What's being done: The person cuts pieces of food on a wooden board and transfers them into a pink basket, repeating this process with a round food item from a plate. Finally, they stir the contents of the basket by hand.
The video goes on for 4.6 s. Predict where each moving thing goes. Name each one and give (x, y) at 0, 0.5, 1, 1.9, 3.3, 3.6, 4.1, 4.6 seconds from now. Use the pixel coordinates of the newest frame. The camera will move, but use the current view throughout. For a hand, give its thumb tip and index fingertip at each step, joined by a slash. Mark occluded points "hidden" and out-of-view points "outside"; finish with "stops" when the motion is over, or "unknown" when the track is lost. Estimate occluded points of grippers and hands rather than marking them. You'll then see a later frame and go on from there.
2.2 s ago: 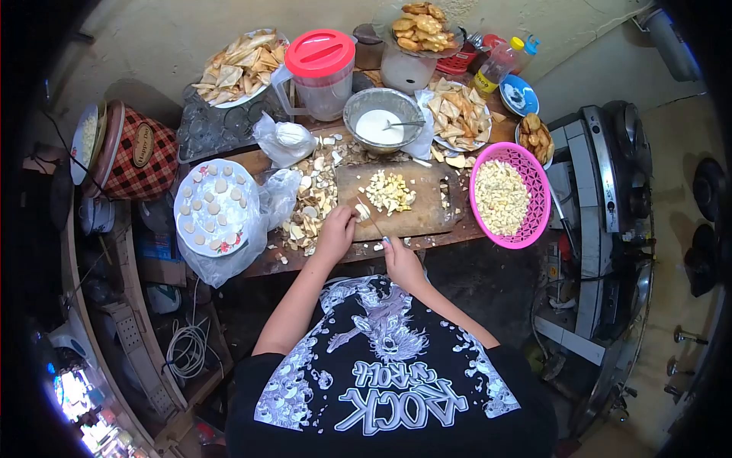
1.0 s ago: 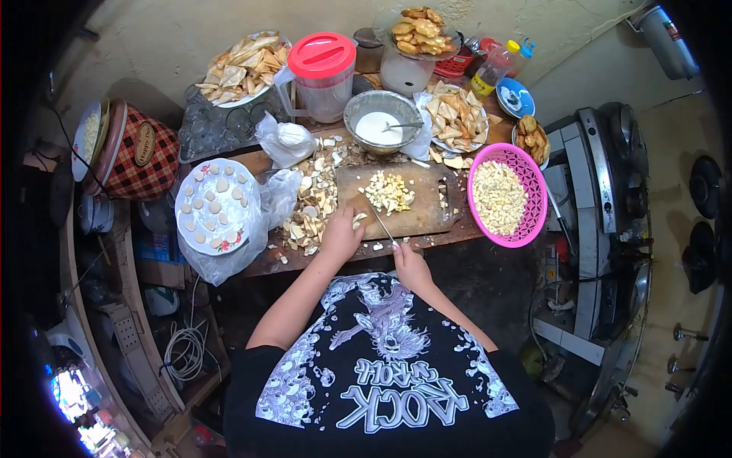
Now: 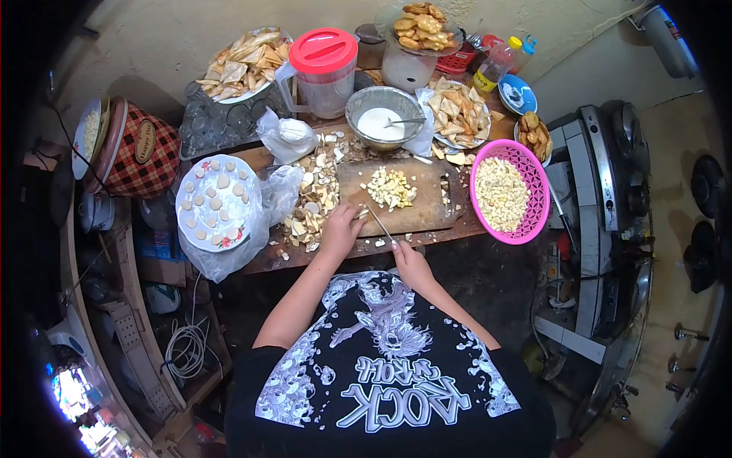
small kitchen knife: (382, 227) (388, 227) (389, 226) (399, 223) (398, 228) (383, 219) (383, 223) (393, 227)
left hand: (364, 222)/(360, 210) (358, 214)/(351, 212) (358, 220)/(352, 213) (376, 218)/(369, 213) (372, 218)/(368, 219) (371, 219)/(367, 221) (370, 220)/(367, 223) (353, 210)/(347, 201)
right hand: (395, 246)/(399, 251) (399, 245)/(402, 250) (402, 243)/(406, 248) (418, 236)/(421, 242) (418, 242)/(423, 242) (402, 232)/(410, 234) (403, 234)/(412, 234) (413, 237)/(421, 237)

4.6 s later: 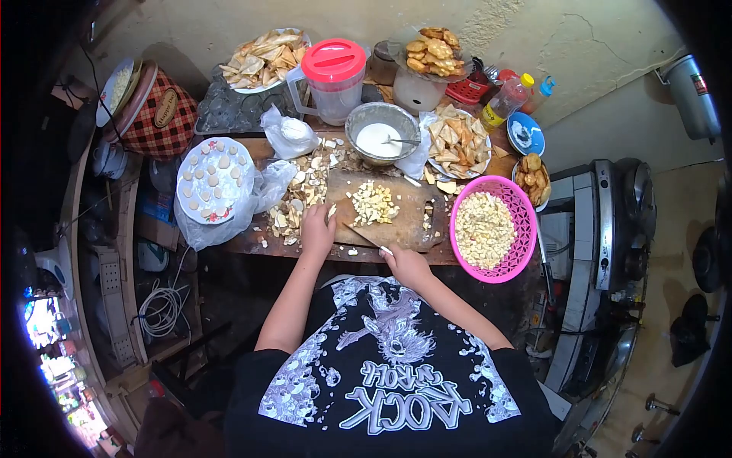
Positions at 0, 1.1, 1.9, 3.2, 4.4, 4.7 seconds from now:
small kitchen knife: (367, 239) (372, 234) (370, 237) (359, 236) (509, 249) (507, 245)
pale food slice: (332, 211) (347, 220) (346, 221) (346, 219) hidden hidden
left hand: (333, 215)/(329, 206) (345, 229)/(342, 219) (347, 227)/(342, 221) (344, 228)/(340, 228) (481, 241)/(486, 236) (480, 237)/(489, 229)
right hand: (383, 253)/(393, 255) (386, 249)/(393, 253) (384, 253)/(391, 255) (371, 251)/(381, 252) (507, 267)/(496, 273) (507, 264)/(497, 272)

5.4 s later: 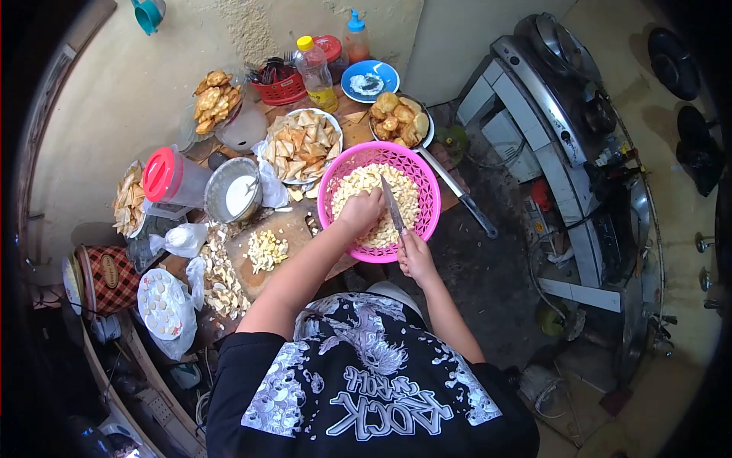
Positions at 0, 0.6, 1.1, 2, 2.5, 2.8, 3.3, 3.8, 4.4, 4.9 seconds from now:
small kitchen knife: hidden hidden (393, 210) (393, 209) (393, 209) (392, 210) (387, 212) (347, 217) (268, 274) (266, 277)
small pale food chunk: hidden hidden hidden hidden (374, 211) (368, 207) (362, 209) (312, 220) (242, 279) (248, 274)
left hand: (373, 214)/(377, 199) (369, 222)/(372, 211) (371, 223)/(372, 213) (370, 229)/(371, 214) (378, 221)/(371, 205) (372, 214)/(366, 199) (364, 213)/(364, 203) (315, 225)/(312, 213) (239, 280)/(239, 277) (251, 278)/(246, 274)

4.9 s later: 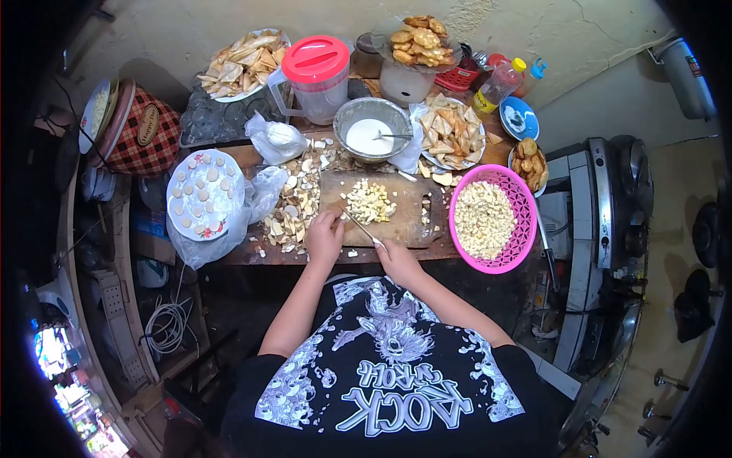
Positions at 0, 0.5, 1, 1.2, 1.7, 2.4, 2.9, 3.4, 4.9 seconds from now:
right hand: (377, 245)/(383, 252) (374, 250)/(381, 251) (365, 243)/(373, 246) (368, 244)/(376, 248) (370, 250)/(378, 251) (366, 246)/(375, 250) (391, 259)/(397, 263) (385, 250)/(390, 255) (378, 251)/(384, 254)

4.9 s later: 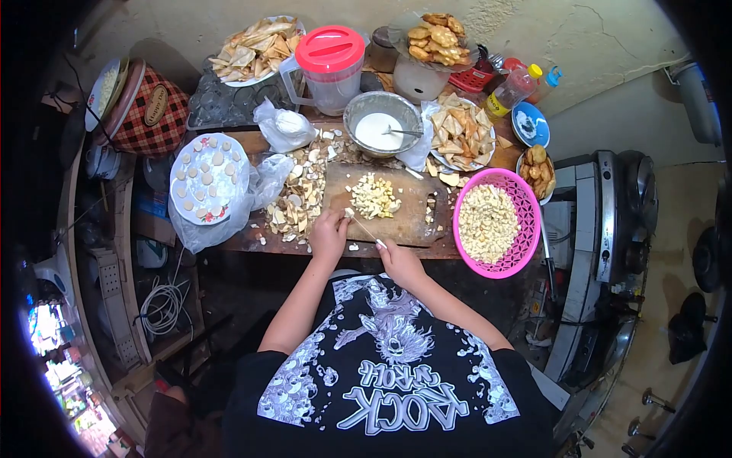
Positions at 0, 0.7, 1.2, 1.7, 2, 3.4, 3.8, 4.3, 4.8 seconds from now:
small kitchen knife: (367, 231) (359, 223) (364, 231) (361, 227) (356, 225) (526, 254) (535, 243) stops
left hand: (347, 220)/(343, 215) (346, 220)/(341, 217) (345, 221)/(340, 221) (344, 220)/(340, 220) (344, 221)/(340, 220) (486, 249)/(487, 227) (478, 228)/(475, 204) (496, 264)/(500, 241) (477, 218)/(477, 214)
right hand: (380, 247)/(386, 250) (371, 241)/(380, 242) (377, 249)/(385, 248) (373, 243)/(383, 247) (368, 240)/(379, 243) (520, 274)/(508, 276) (529, 263)/(518, 268) stops

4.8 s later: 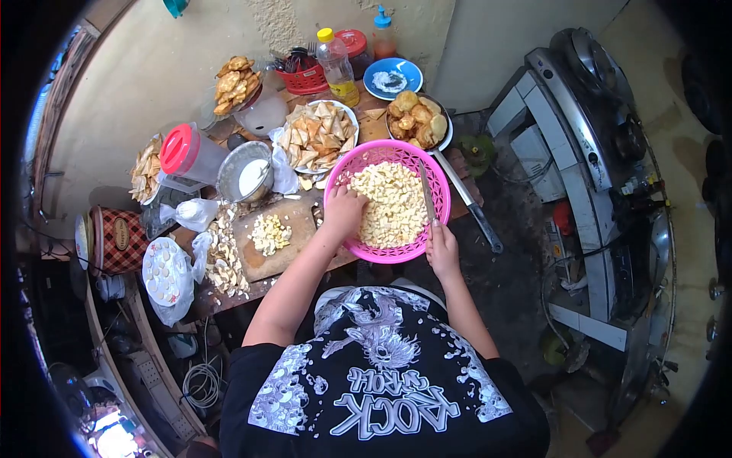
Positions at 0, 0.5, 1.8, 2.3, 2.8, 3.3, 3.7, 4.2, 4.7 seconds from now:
small kitchen knife: (428, 197) hidden (425, 200) (394, 234) (373, 235) (289, 268) (273, 257) (268, 262) (270, 264)
round pale food slice: hidden hidden (359, 191) (358, 186) (340, 190) (241, 248) (250, 260) stops
left hand: (359, 206)/(362, 202) (369, 212)/(358, 202) (358, 188)/(357, 185) (353, 189)/(349, 189) (333, 191)/(329, 191) (238, 251)/(233, 246) (248, 266)/(243, 260) (257, 269)/(247, 256) (256, 268)/(250, 258)

